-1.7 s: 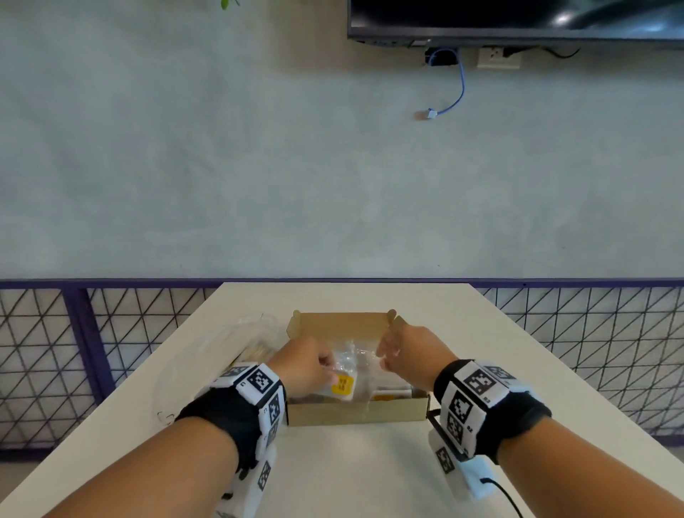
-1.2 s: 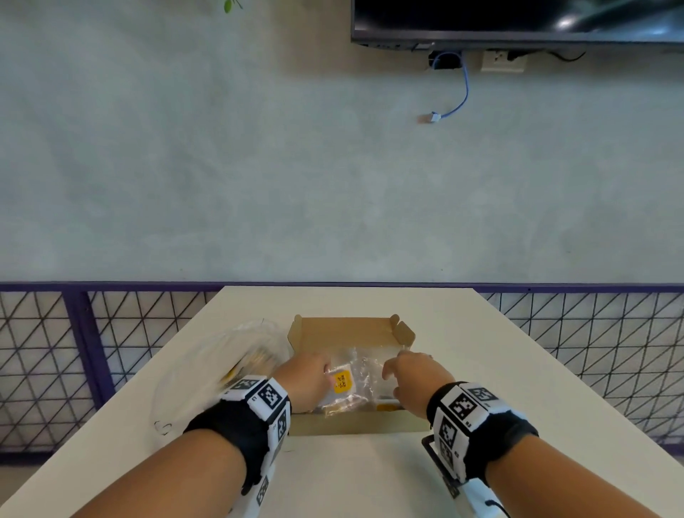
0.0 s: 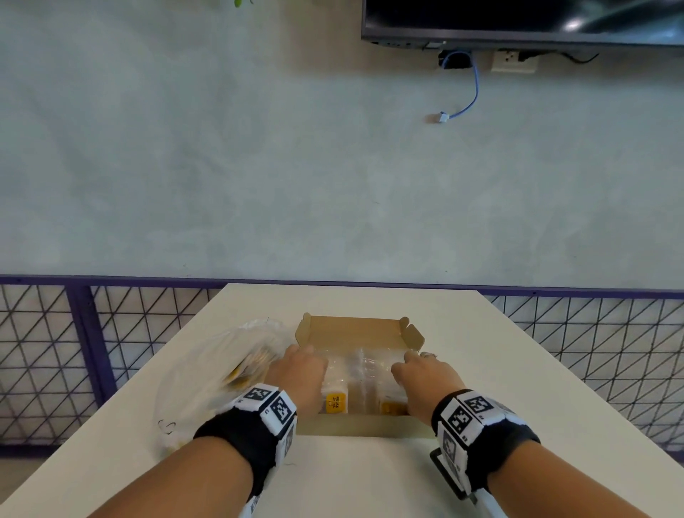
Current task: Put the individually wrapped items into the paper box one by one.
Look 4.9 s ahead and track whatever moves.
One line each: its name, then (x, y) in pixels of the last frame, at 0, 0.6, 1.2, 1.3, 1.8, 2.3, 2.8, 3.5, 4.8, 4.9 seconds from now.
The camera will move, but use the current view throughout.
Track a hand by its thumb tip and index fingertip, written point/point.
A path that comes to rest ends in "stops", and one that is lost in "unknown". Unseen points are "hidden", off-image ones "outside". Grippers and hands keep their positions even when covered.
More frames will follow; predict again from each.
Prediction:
bunch of clear sachets with yellow labels: hidden hidden (240, 376) (238, 381) (231, 330) (307, 329) (333, 360) (323, 364) (338, 336) (332, 338)
left hand: (315, 389)/(320, 375) (241, 402)/(233, 399) (215, 404)/(214, 411) (212, 395)/(207, 409) (211, 326)/(221, 334) (296, 311)/(293, 318) (322, 333)/(323, 335) (308, 338)/(314, 336) (356, 349)/(363, 342) (352, 347)/(357, 341)
right hand: (409, 391)/(397, 372) (349, 410)/(343, 412) (346, 401)/(333, 400) (344, 402)/(332, 399) (330, 389)/(315, 379) (330, 356)/(311, 280) (381, 326)/(368, 321) (357, 365)/(320, 329) (345, 321)/(340, 324) (352, 321)/(350, 311)

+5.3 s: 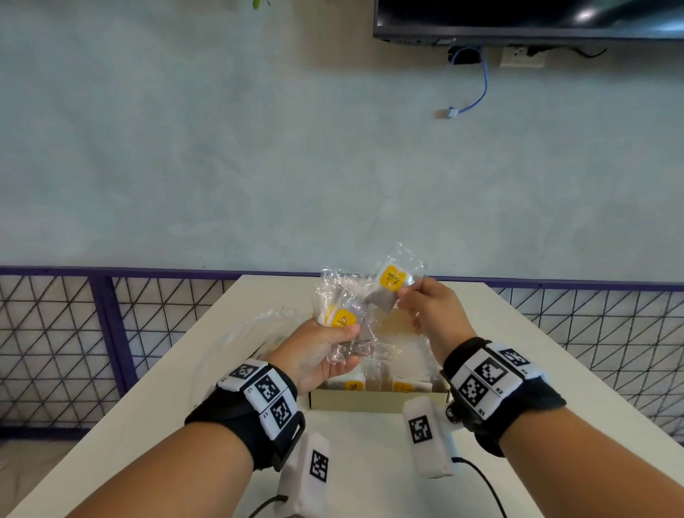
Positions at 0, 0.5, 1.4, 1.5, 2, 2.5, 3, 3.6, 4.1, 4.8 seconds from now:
bunch of clear sachets with yellow labels: (344, 313) (324, 310) (336, 315) (338, 315) (341, 313) (337, 317) (350, 321) (370, 325) (377, 331) (386, 325)
clear sachet with yellow label: (391, 281) (405, 357) (449, 512) (436, 499) (399, 360) (397, 372) hidden hidden hidden hidden
left hand: (362, 328)/(365, 325) (343, 323)/(342, 319) (354, 332)/(351, 324) (357, 333)/(354, 324) (353, 335)/(353, 326) (349, 338)/(350, 326) (362, 344)/(362, 332) (369, 333)/(348, 317) (375, 323)/(369, 323) (368, 342)/(362, 306)
right hand: (398, 293)/(403, 296) (420, 331)/(405, 333) (458, 517)/(415, 469) (446, 499)/(429, 462) (413, 353)/(405, 352) (418, 367)/(410, 373) (383, 329)/(389, 309) (375, 331)/(390, 296) (371, 347)/(385, 327) (385, 328)/(390, 327)

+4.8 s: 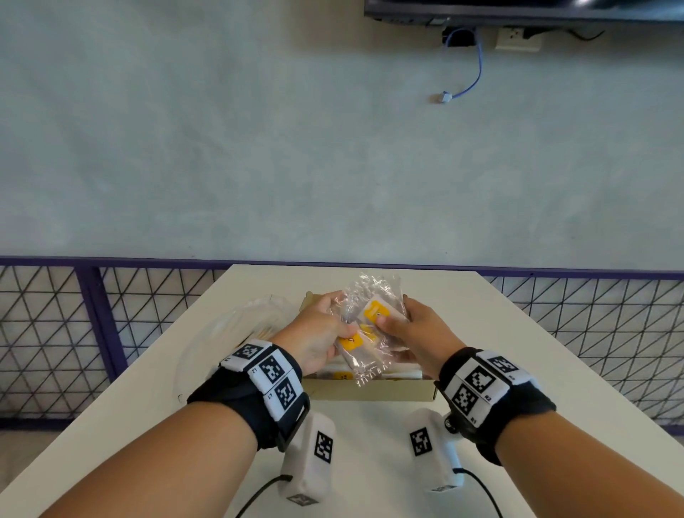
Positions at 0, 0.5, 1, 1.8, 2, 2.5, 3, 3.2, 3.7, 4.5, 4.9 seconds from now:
bunch of clear sachets with yellow labels: (374, 313) (412, 300) (413, 301) (399, 303) (366, 307) (331, 299) (319, 315) (324, 313) (353, 306) (391, 302) (384, 314)
clear sachet with yellow label: (358, 347) (344, 319) (347, 362) (339, 371) (339, 371) (339, 371) (339, 371) (339, 371) (339, 371) (339, 371) hidden
clear sachet with yellow label: hidden hidden hidden hidden hidden (381, 303) (395, 359) (394, 360) hidden hidden hidden
left hand: (356, 330)/(351, 294) (339, 304)/(342, 306) (341, 346)/(349, 343) (359, 332)/(351, 320) (390, 314)/(391, 318) (354, 311)/(363, 313) (336, 306)/(330, 311) (326, 309)/(332, 313) (358, 313)/(351, 303) (330, 338)/(323, 336) (311, 358)/(327, 367)
right hand: (373, 316)/(379, 315) (412, 306)/(414, 303) (412, 308)/(416, 305) (399, 313)/(401, 308) (370, 315)/(369, 314) (385, 314)/(401, 316) (421, 347)/(401, 353) (423, 354)/(406, 359) (368, 318)/(369, 311) (409, 305)/(410, 316) (401, 314)/(408, 324)

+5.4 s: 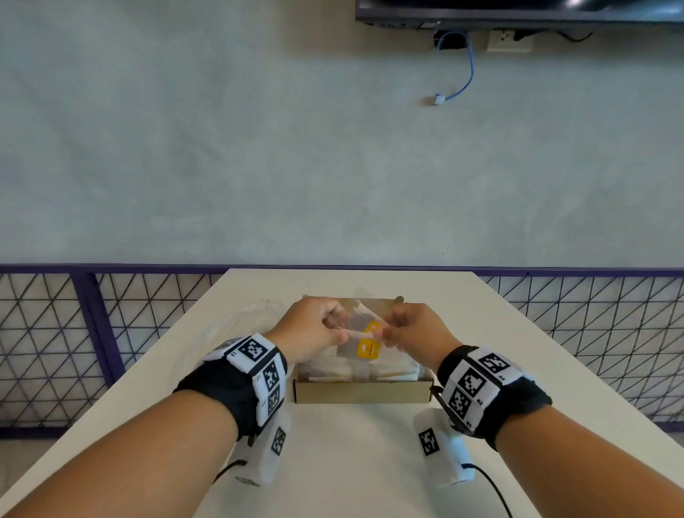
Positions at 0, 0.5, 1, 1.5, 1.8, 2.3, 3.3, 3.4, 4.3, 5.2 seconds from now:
clear sachet with yellow label: (360, 346) (330, 365) (336, 368) hidden hidden hidden hidden hidden hidden hidden
clear sachet with yellow label: hidden (386, 320) (392, 355) (379, 336) (378, 302) (396, 357) hidden hidden hidden hidden
left hand: (348, 335)/(351, 321) (314, 356)/(317, 358) (315, 355)/(321, 363) (390, 348)/(379, 325) (369, 316)/(362, 313) (323, 372)/(328, 374) (336, 372)/(338, 328) (347, 376)/(344, 332) (329, 401)/(326, 334) (265, 342)/(266, 337)
right hand: (373, 329)/(378, 334) (398, 320)/(397, 327) (406, 336)/(398, 345) (397, 321)/(383, 322) (387, 303)/(400, 278) (414, 344)/(394, 344) (429, 377)/(397, 337) (421, 371)/(394, 334) (359, 355)/(355, 351) (308, 360)/(322, 341)

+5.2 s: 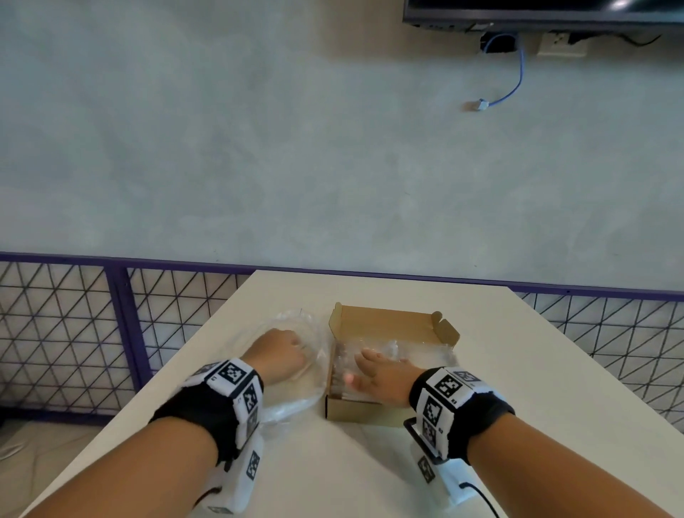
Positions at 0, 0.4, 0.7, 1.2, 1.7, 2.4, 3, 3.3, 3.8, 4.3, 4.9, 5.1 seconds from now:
bunch of clear sachets with yellow labels: hidden hidden (281, 350) (284, 345) (306, 332) (326, 327) (323, 325) (318, 323) (320, 323) (321, 320) (345, 317) (339, 314)
clear sachet with yellow label: hidden hidden hidden hidden hidden hidden (384, 311) (398, 362) (395, 380) (395, 382) hidden hidden
left hand: (299, 354)/(298, 347) (272, 397)/(289, 404) (270, 388)/(278, 374) (260, 319)/(274, 319) (292, 305)/(311, 309) (341, 321)/(363, 318) (354, 340)/(364, 344) (350, 329)/(345, 334) (357, 322)/(342, 331) (357, 317)/(344, 330) (381, 313)/(375, 323) (375, 312)/(373, 323)
right hand: (345, 377)/(357, 356) (327, 355)/(332, 349) (326, 358)/(326, 350) (313, 349)/(310, 314) (291, 351)/(299, 341) (320, 335)/(348, 285) (400, 319)/(385, 312) (419, 346)/(399, 347) (406, 376)/(387, 375) (429, 361)/(409, 366) (354, 355)/(347, 355) (368, 342)/(360, 343)

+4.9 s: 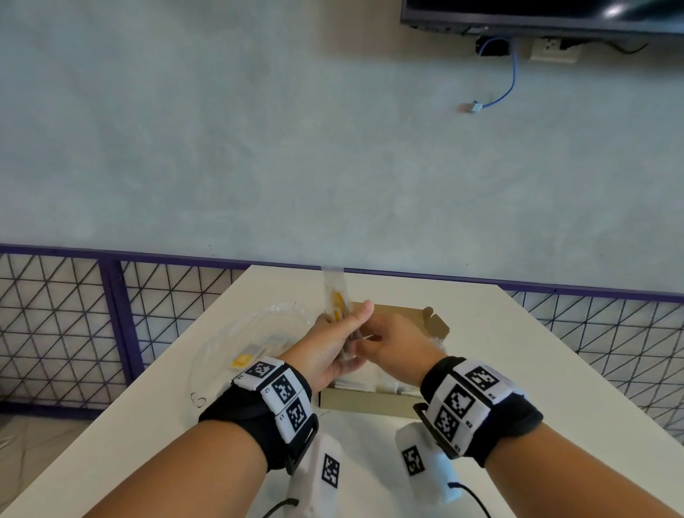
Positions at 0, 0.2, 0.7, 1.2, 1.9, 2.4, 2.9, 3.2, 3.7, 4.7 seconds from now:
bunch of clear sachets with yellow labels: (339, 308) (333, 305) (328, 319) (329, 310) (326, 318) (329, 313) (334, 311) (339, 309) (342, 316) (350, 314)
clear sachet with yellow label: hidden (357, 317) (390, 360) (391, 361) (395, 322) (384, 357) hidden hidden hidden hidden
clear sachet with yellow label: hidden hidden hidden hidden hidden hidden hidden (358, 310) (392, 346) (387, 364)
left hand: (374, 303)/(368, 314) (368, 303)/(366, 314) (351, 306)/(349, 316) (359, 303)/(350, 322) (341, 314)/(343, 316) (345, 325)/(347, 318) (374, 303)/(355, 324) (355, 299)/(354, 319) (342, 324)/(338, 316) (339, 327)/(339, 324)
right hand: (347, 344)/(341, 344) (361, 332)/(353, 333) (408, 350)/(390, 353) (386, 391)/(389, 360) (414, 317)/(406, 323) (392, 359)/(382, 348) (345, 350)/(349, 324) (373, 325)/(357, 319) (424, 333)/(400, 328) (389, 373)/(370, 354)

